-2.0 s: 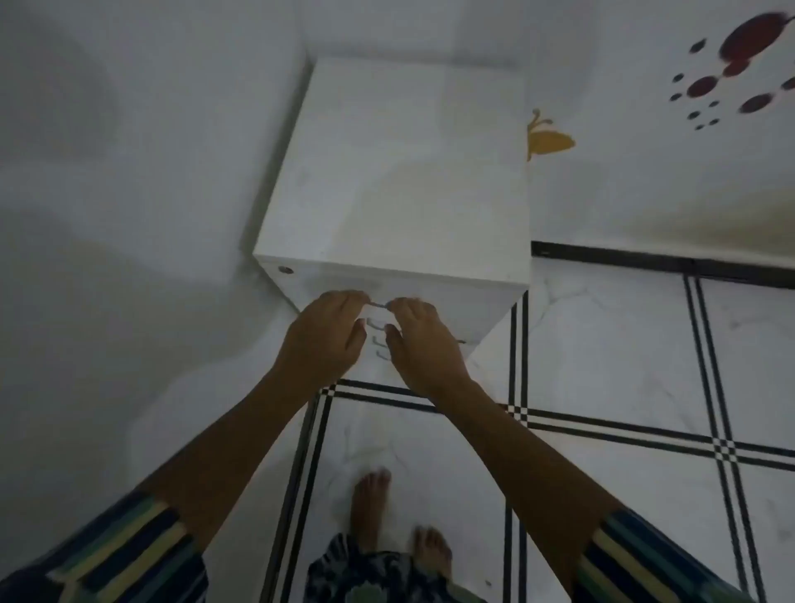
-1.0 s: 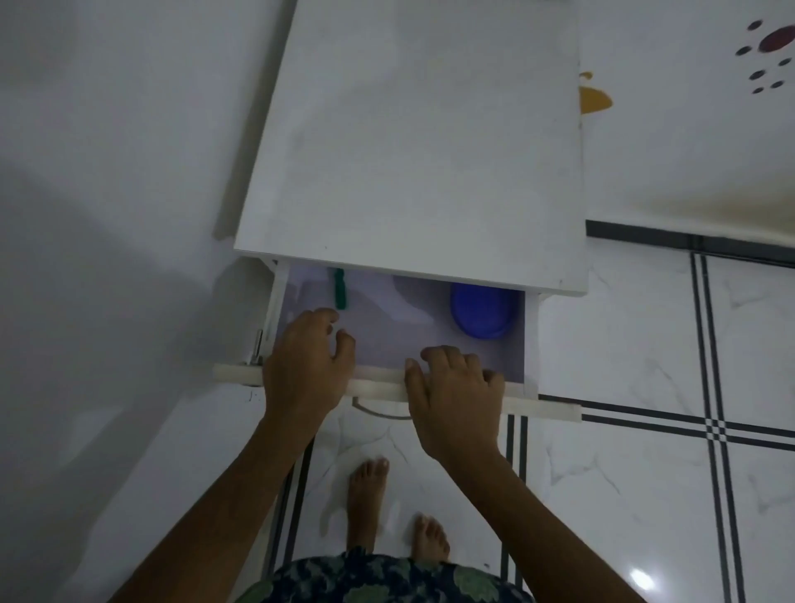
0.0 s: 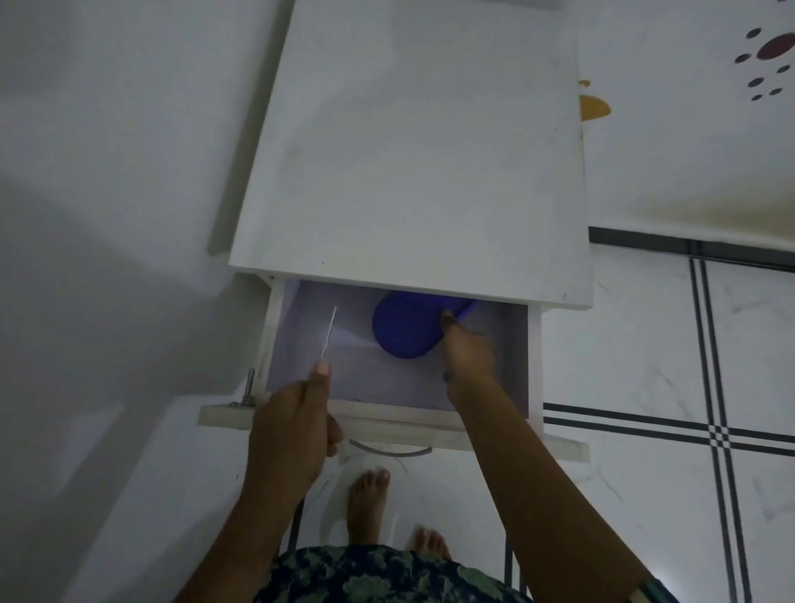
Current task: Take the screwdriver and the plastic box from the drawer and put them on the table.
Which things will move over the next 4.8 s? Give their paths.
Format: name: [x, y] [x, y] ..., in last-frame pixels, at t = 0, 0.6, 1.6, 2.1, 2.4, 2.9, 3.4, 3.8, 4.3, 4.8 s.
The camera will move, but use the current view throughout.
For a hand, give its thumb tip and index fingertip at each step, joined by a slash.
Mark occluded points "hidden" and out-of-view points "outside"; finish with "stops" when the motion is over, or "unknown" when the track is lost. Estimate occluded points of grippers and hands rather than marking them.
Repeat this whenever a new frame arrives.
white cabinet drawer: [397, 392] [344, 383] [394, 311] [396, 302] stops
green-handled screwdriver: [324, 354] [254, 403] [335, 314] [358, 284] [491, 251] outside outside outside outside outside
oval plastic box with blue lid: [420, 318] [412, 413] [497, 349] [549, 348] [728, 397] hidden hidden hidden outside outside
left hand: [322, 358]/[335, 417] [268, 416]/[296, 412] [359, 316]/[370, 331] [388, 289]/[393, 317] [551, 276]/[550, 357] unknown
right hand: [444, 304]/[440, 333] [438, 405]/[434, 393] [521, 350]/[513, 329] [582, 356]/[576, 329] [792, 427]/[765, 377] unknown

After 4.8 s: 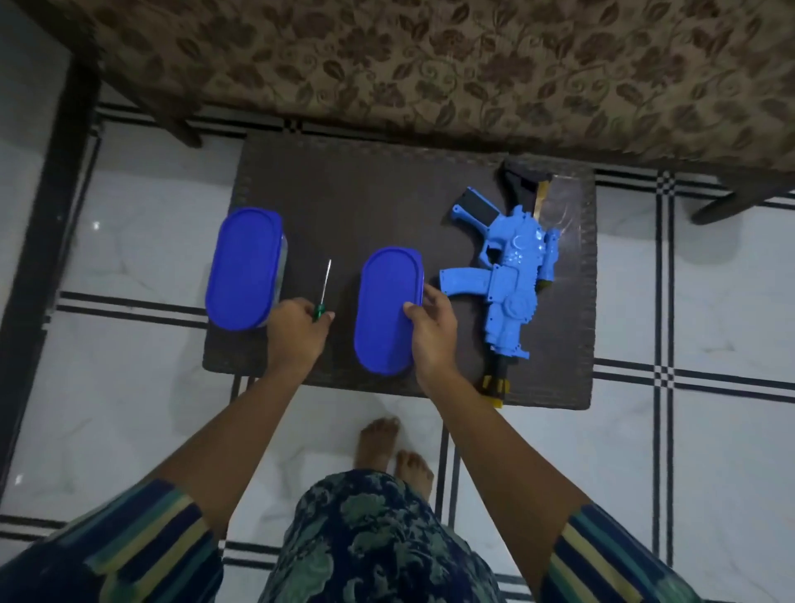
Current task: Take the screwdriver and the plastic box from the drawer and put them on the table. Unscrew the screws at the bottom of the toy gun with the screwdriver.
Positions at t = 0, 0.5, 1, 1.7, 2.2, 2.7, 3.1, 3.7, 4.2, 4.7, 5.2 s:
left hand: [332, 314]/[319, 321] [324, 308]/[317, 311] [695, 253]/[638, 254] outside outside outside outside [486, 137]/[503, 160] [471, 255]/[479, 257] [428, 294]/[429, 309] [444, 287]/[440, 307]
right hand: [409, 304]/[417, 287] [458, 320]/[457, 295] outside outside outside outside outside [406, 82]/[371, 164] [431, 252]/[413, 291] [412, 303]/[401, 321] [416, 290]/[403, 319]

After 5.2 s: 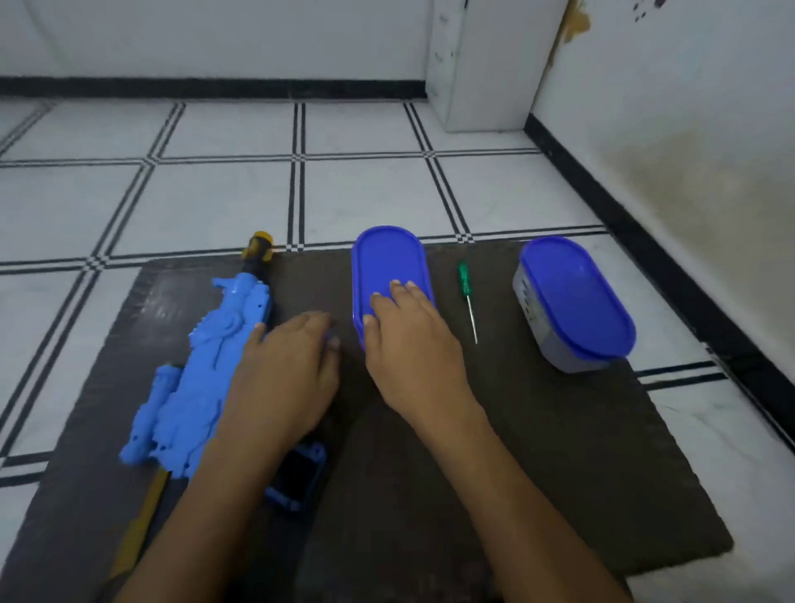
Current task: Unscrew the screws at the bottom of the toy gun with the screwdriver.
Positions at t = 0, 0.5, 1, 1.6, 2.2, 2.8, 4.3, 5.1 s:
green-handled screwdriver: [468, 298] [468, 298] [449, 318] [417, 351] [310, 423] [295, 453] [275, 500] [277, 492]
left hand: [331, 341]/[332, 327] [357, 419]/[352, 387] [276, 397]/[283, 363] [268, 430]/[272, 394] [295, 559]/[289, 424] [301, 539]/[298, 428] [299, 525]/[280, 431] [294, 526]/[281, 430]
right hand: [370, 313]/[377, 290] [442, 378]/[439, 355] [456, 293]/[452, 274] [406, 343]/[423, 305] [300, 413]/[297, 363] [285, 441]/[256, 386] [247, 436]/[244, 421] [229, 453]/[247, 405]

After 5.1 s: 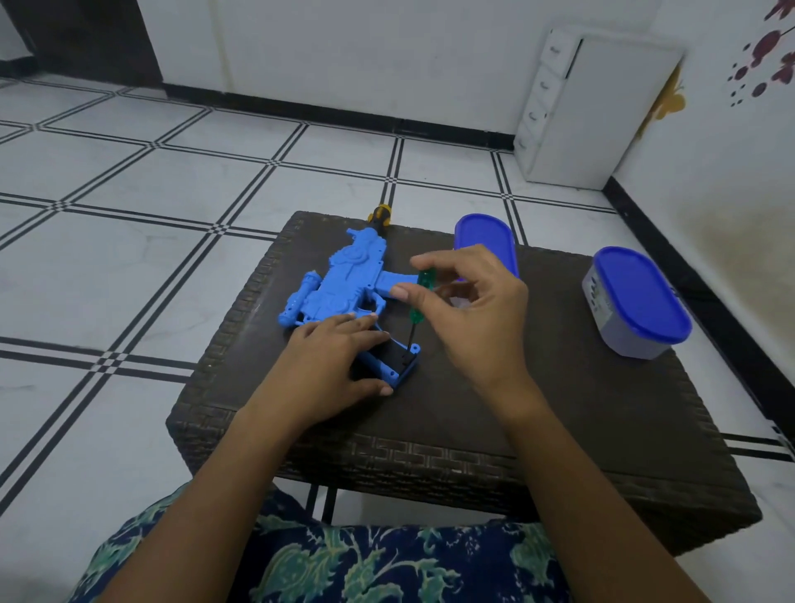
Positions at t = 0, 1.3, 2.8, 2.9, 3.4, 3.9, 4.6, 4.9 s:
left hand: [395, 384]/[393, 323] [407, 372]/[392, 327] [397, 357]/[363, 297] stops
right hand: [397, 283]/[415, 256] [408, 274]/[419, 265] [411, 279]/[417, 269] [413, 277]/[418, 259] [419, 273]/[421, 249] [427, 271]/[423, 252] [423, 271]/[429, 252] [412, 273]/[421, 265]

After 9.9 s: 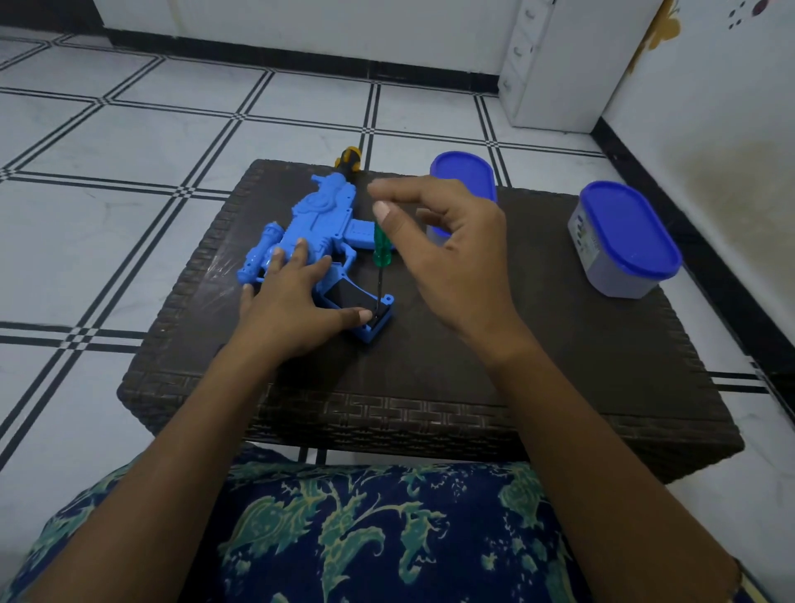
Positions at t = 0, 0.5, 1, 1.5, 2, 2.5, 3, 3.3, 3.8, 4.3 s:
right hand: [384, 205]/[379, 191] [364, 214]/[372, 193] [378, 219]/[386, 182] [391, 209]/[400, 174] [382, 218]/[391, 183] [372, 219]/[384, 192] [375, 218]/[380, 186] [378, 223]/[367, 189] [371, 215]/[381, 192] [374, 209]/[380, 198]

